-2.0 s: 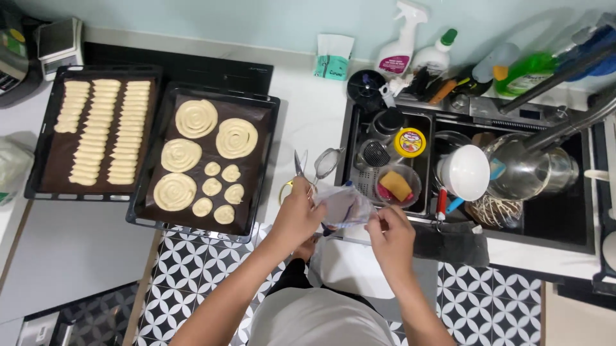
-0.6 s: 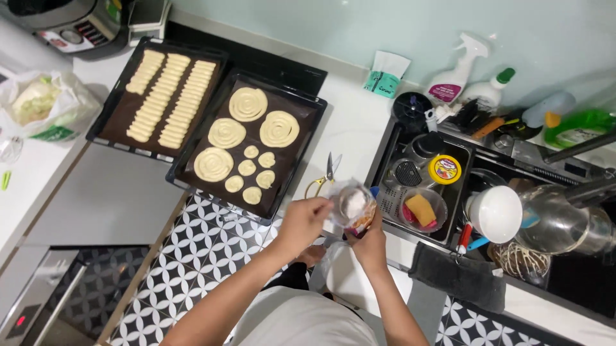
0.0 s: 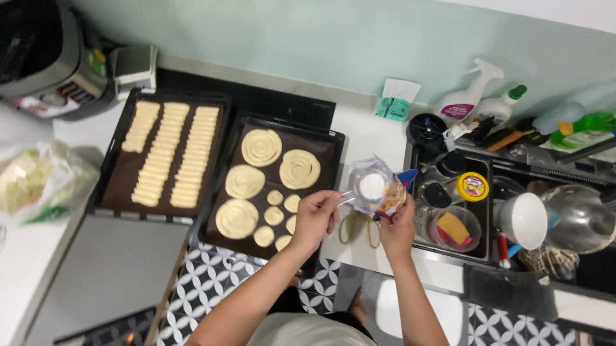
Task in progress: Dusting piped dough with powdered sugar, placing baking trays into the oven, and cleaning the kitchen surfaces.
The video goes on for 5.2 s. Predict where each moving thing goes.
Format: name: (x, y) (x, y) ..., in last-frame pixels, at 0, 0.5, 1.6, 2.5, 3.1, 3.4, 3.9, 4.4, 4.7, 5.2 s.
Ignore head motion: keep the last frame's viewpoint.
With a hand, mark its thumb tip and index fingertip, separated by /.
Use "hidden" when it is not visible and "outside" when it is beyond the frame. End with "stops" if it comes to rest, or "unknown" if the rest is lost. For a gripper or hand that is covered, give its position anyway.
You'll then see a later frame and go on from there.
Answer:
small metal sieve: (371, 186) (316, 132) (247, 119) (239, 129) (241, 127) (277, 138) (300, 144) (283, 153) (292, 156) (259, 128)
plastic bag of powdered sugar: (383, 192) (378, 142) (370, 140) stops
left hand: (336, 196)/(344, 199) (278, 147)/(288, 148) (219, 121)/(227, 123) (210, 129)/(217, 132) (213, 127)/(220, 130) (248, 133)/(254, 136) (272, 136)/(279, 140) (255, 147)/(260, 151) (265, 146)/(271, 149) (226, 129)/(234, 130)
right hand: (382, 215)/(405, 192) (364, 172)/(383, 160) (290, 102)/(280, 106) (269, 103)/(259, 108) (270, 100)/(263, 103) (309, 113)/(298, 116) (337, 125)/(329, 124) (316, 130)/(314, 129) (325, 127)/(320, 129) (294, 98)/(279, 104)

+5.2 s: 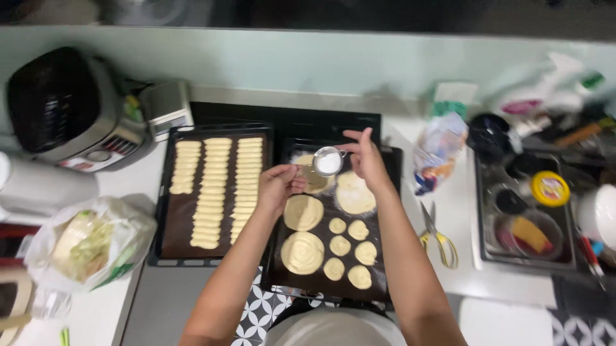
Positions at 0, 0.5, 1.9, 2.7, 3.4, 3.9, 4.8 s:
small metal sieve: (327, 161) (234, 139) (228, 176) (228, 219) (229, 144) (234, 144) (344, 164)
left hand: (293, 167)/(301, 167) (204, 143)/(211, 144) (198, 180)/(204, 180) (197, 225)/(202, 225) (201, 148)/(206, 149) (205, 148)/(210, 150) (302, 172)/(309, 170)
right hand: (369, 128)/(345, 132) (258, 99)/(249, 107) (247, 146)/(244, 144) (241, 186)/(240, 182) (242, 107)/(247, 110) (256, 107)/(250, 115) (442, 143)/(447, 132)

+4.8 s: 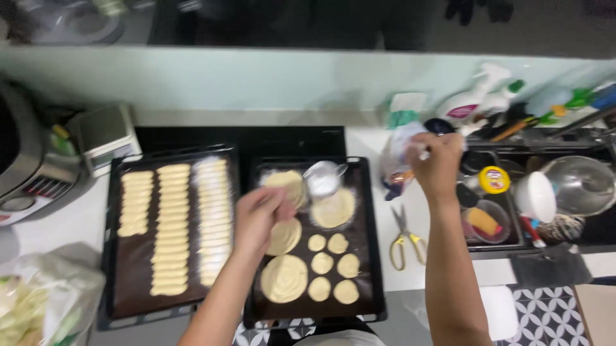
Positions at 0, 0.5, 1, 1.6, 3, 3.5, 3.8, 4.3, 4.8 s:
small metal sieve: (322, 180) (361, 164) (392, 151) (228, 162) (135, 201) (125, 248) (128, 267) (133, 180) (104, 171)
plastic bag of powdered sugar: (401, 159) (386, 146) (391, 160) stops
left hand: (279, 193)/(286, 191) (409, 158)/(409, 159) (367, 155)/(372, 152) (194, 187)/(200, 178) (94, 215)/(102, 214) (83, 268)/(92, 267) (85, 288)/(95, 286) (96, 197)/(103, 196) (65, 186)/(72, 185)
right hand: (412, 149)/(416, 139) (398, 190)/(408, 173) (390, 183)/(407, 169) (290, 154)/(284, 149) (151, 155)/(147, 157) (129, 207)/(131, 202) (130, 228)/(129, 227) (144, 134)/(152, 136) (122, 125)/(131, 126)

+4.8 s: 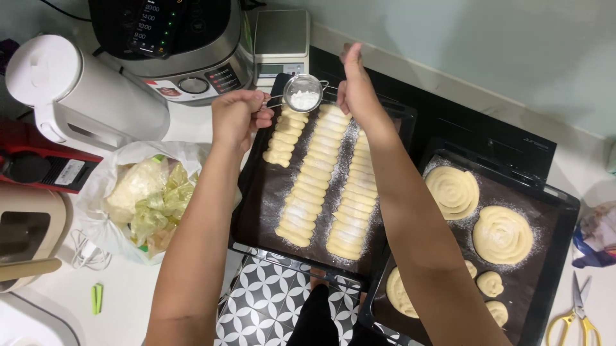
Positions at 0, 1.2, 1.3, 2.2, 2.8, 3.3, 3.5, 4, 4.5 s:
small metal sieve: (302, 93) (465, 232) (463, 232) (484, 234) (584, 225) (568, 262) (560, 249) outside outside
plastic bag of powdered sugar: (597, 235) (597, 235) (597, 235) (597, 235) (597, 235) (597, 235) (597, 235) outside outside
left hand: (261, 94)/(267, 96) (423, 228)/(426, 229) (422, 228)/(425, 228) (441, 232)/(445, 234) (541, 204)/(541, 209) (528, 237)/(529, 241) (518, 236)/(520, 240) outside outside
right hand: (362, 45)/(343, 48) (578, 232)/(502, 198) (573, 229)/(498, 197) (583, 225)/(508, 201) outside outside/(614, 237) outside outside outside

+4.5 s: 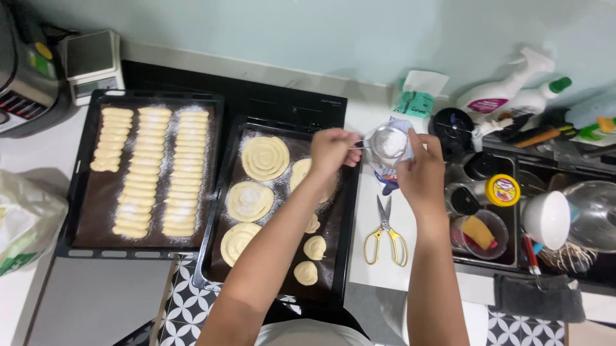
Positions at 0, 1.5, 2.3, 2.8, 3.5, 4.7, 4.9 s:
small metal sieve: (388, 143) (266, 129) (280, 148) (330, 159) (235, 189) (179, 196) (155, 154)
left hand: (356, 136)/(359, 139) (231, 125)/(235, 129) (244, 143)/(248, 147) (297, 145)/(299, 149) (197, 188)/(202, 189) (136, 215)/(142, 214) (112, 168)/(119, 168)
right hand: (409, 159)/(409, 129) (311, 99)/(295, 99) (325, 116)/(303, 117) (380, 141)/(361, 132) (268, 151)/(252, 147) (209, 155)/(200, 146) (182, 108)/(173, 108)

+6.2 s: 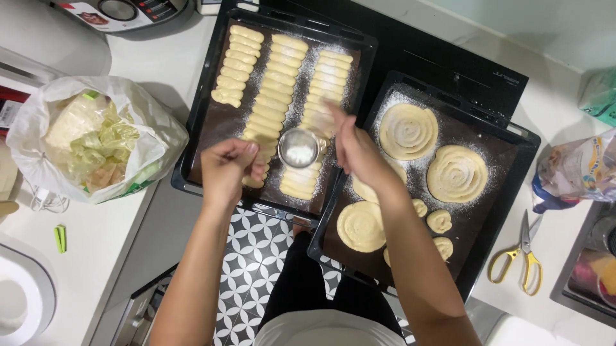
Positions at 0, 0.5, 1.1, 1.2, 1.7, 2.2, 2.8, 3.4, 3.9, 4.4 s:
small metal sieve: (298, 148) (326, 52) (270, 29) (267, 52) (246, 142) (595, 180) hidden hidden hidden hidden
plastic bag of powdered sugar: (577, 171) (577, 171) (577, 171) (577, 171) (577, 171) (606, 162) (583, 166) (583, 166) hidden hidden
black baking tray with round dough spirals: (424, 192) (424, 192) (424, 192) (424, 192) (424, 192) (421, 199) (419, 207) (413, 221) outside hidden
left hand: (256, 145)/(258, 148) (280, 40)/(284, 45) (222, 14)/(226, 22) (216, 33)/(220, 39) (203, 144)/(208, 146) (526, 162)/(526, 165) (461, 261)/(446, 252) (301, 340)/(318, 307) outside unknown
right hand: (357, 116)/(330, 103) (395, 11)/outside outside outside (280, 98)/(261, 101) outside (455, 286)/(456, 286) (469, 303)/(468, 286) outside/(292, 336) (160, 337)/(141, 323)

